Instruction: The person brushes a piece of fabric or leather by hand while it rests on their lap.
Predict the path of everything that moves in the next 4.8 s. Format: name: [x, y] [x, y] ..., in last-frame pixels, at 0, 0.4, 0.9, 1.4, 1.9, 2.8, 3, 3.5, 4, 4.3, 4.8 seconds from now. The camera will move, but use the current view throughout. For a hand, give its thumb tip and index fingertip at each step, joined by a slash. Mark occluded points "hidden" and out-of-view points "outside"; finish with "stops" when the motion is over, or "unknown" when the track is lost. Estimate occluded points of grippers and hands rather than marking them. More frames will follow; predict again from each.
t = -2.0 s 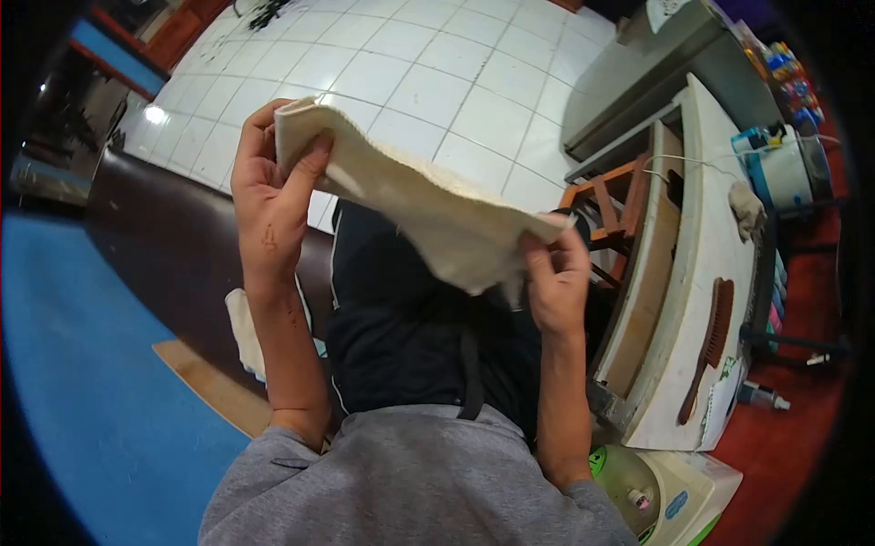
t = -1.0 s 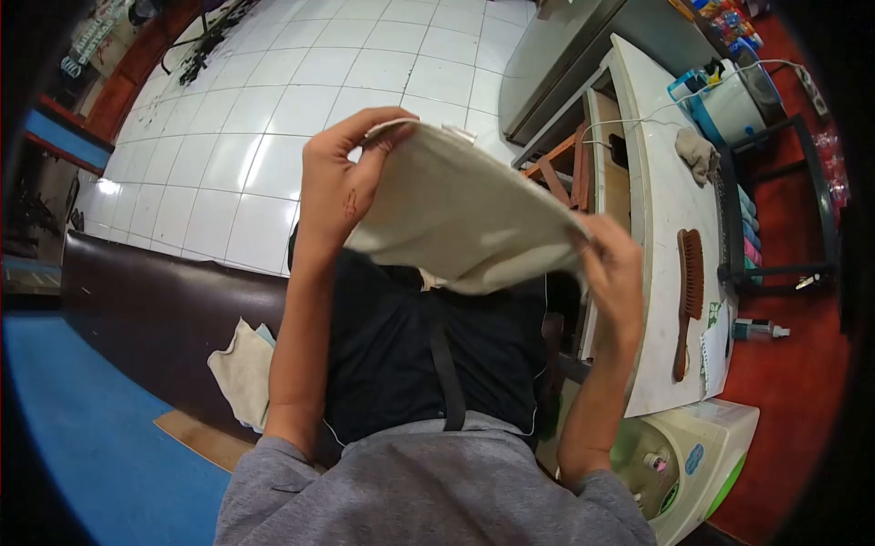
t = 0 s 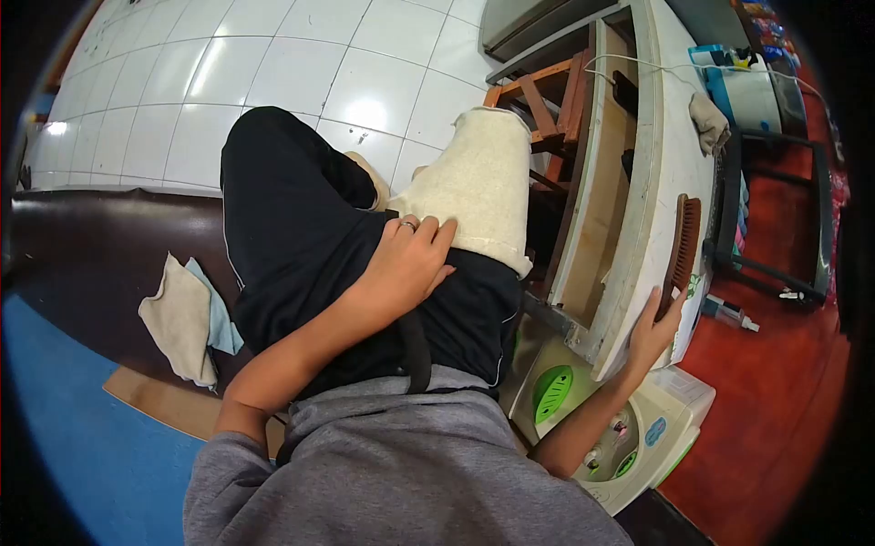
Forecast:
cream cloth: [476, 191] [467, 195] [458, 193] [459, 192] [459, 185] [459, 183] [459, 183] [474, 180] [467, 194] [484, 193] [483, 191]
wooden hand brush: [681, 254] [605, 199] [525, 119] [492, 101] [482, 76] [511, 99] [487, 143] [511, 149] [501, 196] [528, 251] [523, 251]
left hand: [442, 276]/[446, 229] [448, 314]/[438, 253] [448, 324]/[452, 252] [445, 315]/[455, 251] [444, 314]/[454, 250] unknown
right hand: [662, 290]/[687, 279] [620, 262]/[641, 224] [549, 154]/[548, 131] [511, 120]/[513, 101] [489, 98]/[485, 86] [526, 125]/[529, 115] [526, 169]/[517, 144] [543, 190]/[540, 165] [535, 248]/[539, 214] [533, 276]/[544, 257] [526, 279]/[533, 259]

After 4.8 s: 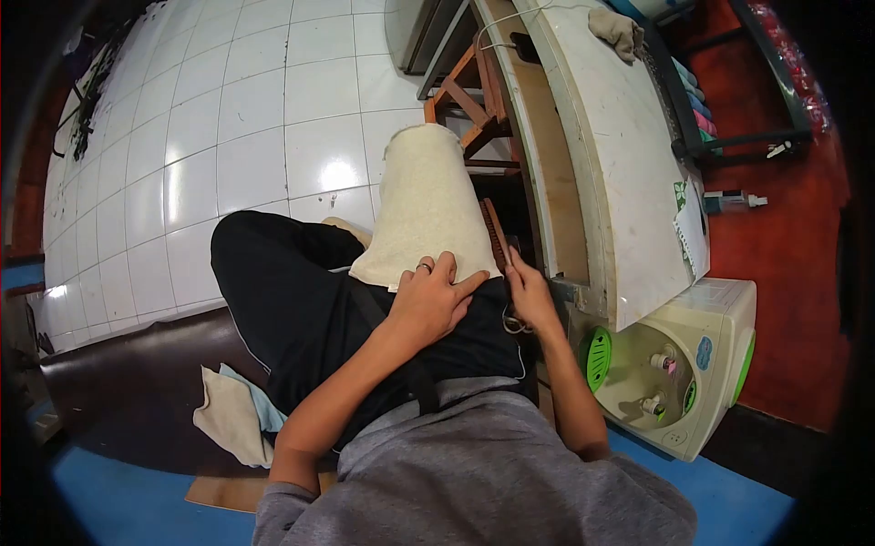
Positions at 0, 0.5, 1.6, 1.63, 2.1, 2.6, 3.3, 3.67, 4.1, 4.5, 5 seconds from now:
cream cloth: [427, 210] [424, 211] [422, 210] [421, 209] [425, 210] [404, 202] [361, 201] [371, 198] [371, 205] [368, 215] [360, 219]
wooden hand brush: [499, 242] [490, 212] [495, 186] [500, 179] [497, 217] [493, 207] [429, 152] [443, 156] [437, 148] [389, 180] [360, 143]
left hand: [464, 301]/[488, 272] [461, 303]/[480, 275] [477, 296]/[483, 269] [482, 295]/[486, 268] [506, 316]/[505, 298] [463, 286]/[474, 254] [430, 278]/[436, 246] [457, 286]/[457, 245] [462, 293]/[446, 239] [450, 290]/[410, 235] [441, 298]/[407, 237]
right hand: [510, 267]/[511, 245] [496, 227]/[495, 213] [509, 200]/[509, 183] [514, 200]/[514, 181] [509, 241]/[513, 221] [509, 241]/[515, 217] [455, 191]/[449, 165] [467, 180]/[464, 159] [460, 171]/[458, 148] [437, 191]/[416, 177] [397, 149]/[388, 130]

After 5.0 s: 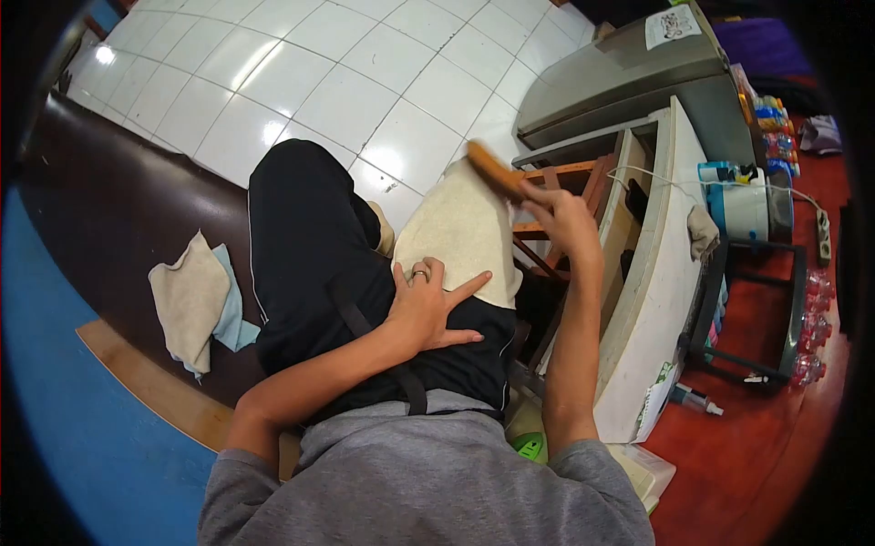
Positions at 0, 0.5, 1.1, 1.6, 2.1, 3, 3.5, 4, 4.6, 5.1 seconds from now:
cream cloth: [462, 232] [453, 227] [457, 232] [463, 213] [471, 221] [493, 221] [492, 227] [496, 232] [494, 234] [489, 231]
wooden hand brush: [503, 177] [478, 139] [426, 194] [457, 224] [479, 255] [486, 255] [489, 233] [537, 211] [510, 253] [522, 266]
left hand: [476, 337]/[488, 274] [471, 335]/[480, 273] [471, 331]/[485, 275] [474, 336]/[488, 281] [474, 342]/[491, 285] stops
right hand: [527, 206]/[529, 186] [502, 161]/[503, 149] [453, 186]/[438, 184] [504, 214]/[487, 207] [531, 261]/[513, 247] [533, 264]/[517, 242] [527, 257]/[514, 244] [541, 249]/[536, 235] [513, 274]/[508, 260] [523, 298]/[529, 280]

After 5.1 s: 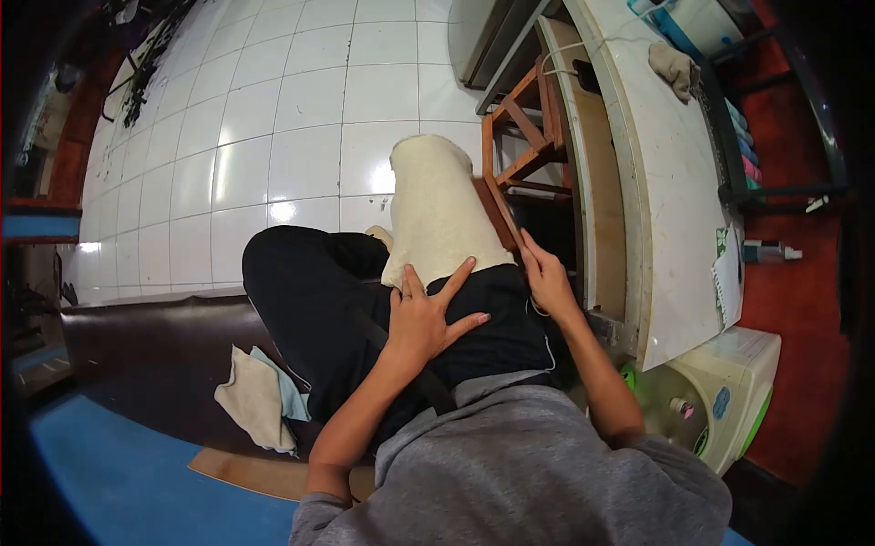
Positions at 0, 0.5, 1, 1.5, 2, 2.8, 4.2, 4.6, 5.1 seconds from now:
cream cloth: [437, 213] [434, 212] [431, 212] [427, 212] [429, 212] [431, 215] [418, 220] [411, 226] [410, 221]
wooden hand brush: [503, 218] [504, 227] [509, 233] [492, 227] [499, 225] [524, 203] [406, 227] [415, 170] [399, 135]
right hand: [521, 250]/[520, 227] [524, 266]/[523, 243] [531, 278]/[526, 256] [524, 267]/[523, 240] [523, 262]/[523, 237] [541, 246]/[546, 216] [444, 237]/[432, 206] [450, 181]/[449, 160] [418, 129]/[417, 112]

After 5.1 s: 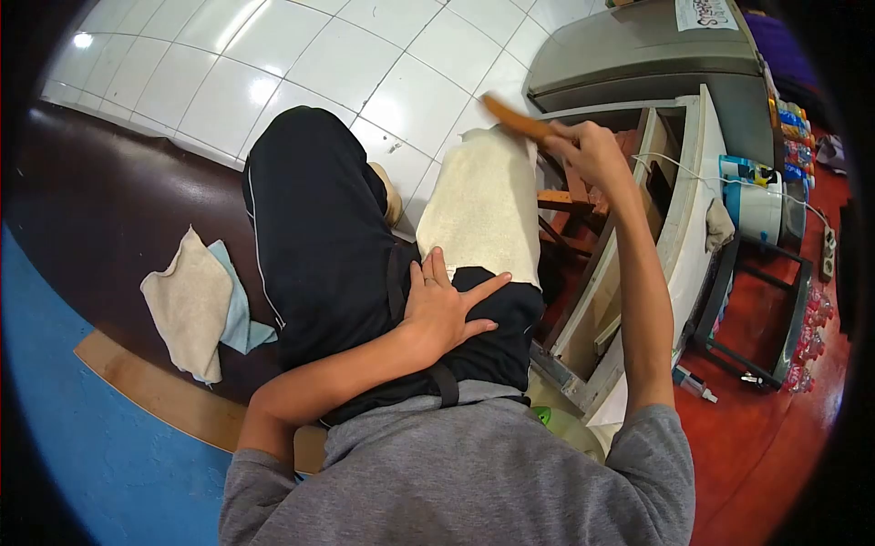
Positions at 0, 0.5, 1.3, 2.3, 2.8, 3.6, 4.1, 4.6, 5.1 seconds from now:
cream cloth: [490, 209] [491, 204] [524, 216] [528, 220] [528, 219] [548, 200] [672, 176] [521, 235] [510, 245]
wooden hand brush: [526, 126] [545, 142] [542, 201] [573, 184] [585, 225] [574, 207] [738, 239] [567, 289] [529, 233]
right hand: [552, 138]/[555, 121] [568, 170]/[565, 158] [545, 239]/[526, 246] [556, 241]/[560, 237] [558, 261]/[565, 258] [548, 232]/[547, 217] [699, 240]/[702, 222] [575, 332]/[574, 318] [563, 268]/[552, 241]

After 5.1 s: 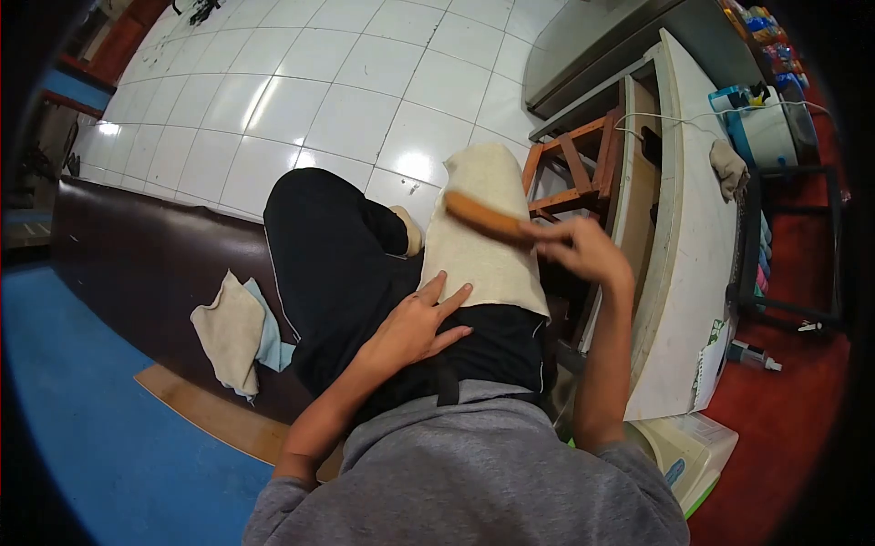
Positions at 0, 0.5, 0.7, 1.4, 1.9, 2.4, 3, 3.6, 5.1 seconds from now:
cream cloth: [481, 239] [483, 225] [482, 231] [484, 226] [485, 224] [489, 223] [488, 234] [495, 222] [488, 226]
wooden hand brush: [499, 224] [483, 230] [499, 185] [484, 258] [483, 245] [491, 229] [509, 162] [553, 195] [566, 218]
left hand: [467, 332]/[468, 286] [467, 330]/[470, 287] [468, 331]/[472, 288] [462, 334]/[468, 300] [464, 335]/[472, 301] [462, 334]/[469, 302] [463, 334]/[470, 301] [497, 304]/[478, 292] [525, 329]/[544, 297]
right hand: [543, 250]/[525, 227] [512, 242]/[501, 215] [526, 199]/[522, 178] [525, 255]/[507, 240] [522, 244]/[507, 231] [526, 222]/[516, 213] [527, 178]/[525, 163] [561, 222]/[569, 205] [565, 244]/[571, 221]

